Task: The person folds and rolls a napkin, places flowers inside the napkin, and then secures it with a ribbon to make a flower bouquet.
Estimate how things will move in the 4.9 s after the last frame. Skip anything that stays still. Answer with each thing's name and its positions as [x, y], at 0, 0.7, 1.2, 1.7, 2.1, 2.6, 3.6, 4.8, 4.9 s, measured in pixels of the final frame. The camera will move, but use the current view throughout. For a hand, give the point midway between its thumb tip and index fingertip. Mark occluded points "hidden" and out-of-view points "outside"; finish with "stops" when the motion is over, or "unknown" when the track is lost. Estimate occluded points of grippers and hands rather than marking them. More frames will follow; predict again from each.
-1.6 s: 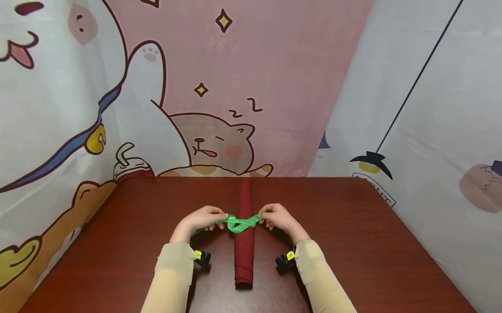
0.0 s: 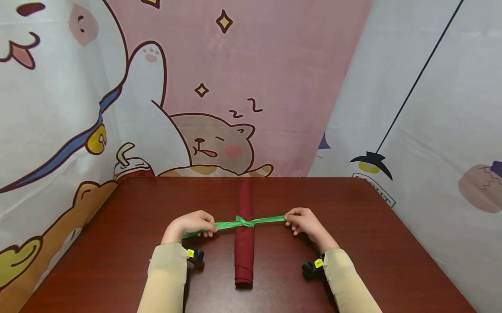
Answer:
left hand: [219, 233] [216, 232] [236, 222] [238, 223] [237, 225] [231, 225] [194, 228] [181, 223] [180, 222]
right hand: [291, 219] [293, 219] [292, 218] [292, 219] [292, 219] [292, 219] [296, 221] [301, 222] [301, 222]

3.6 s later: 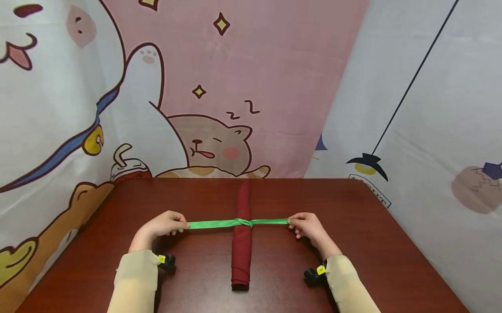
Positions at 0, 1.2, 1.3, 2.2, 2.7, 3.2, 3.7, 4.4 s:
left hand: [191, 229] [178, 224] [177, 223] [177, 224] [172, 221] [164, 220] stops

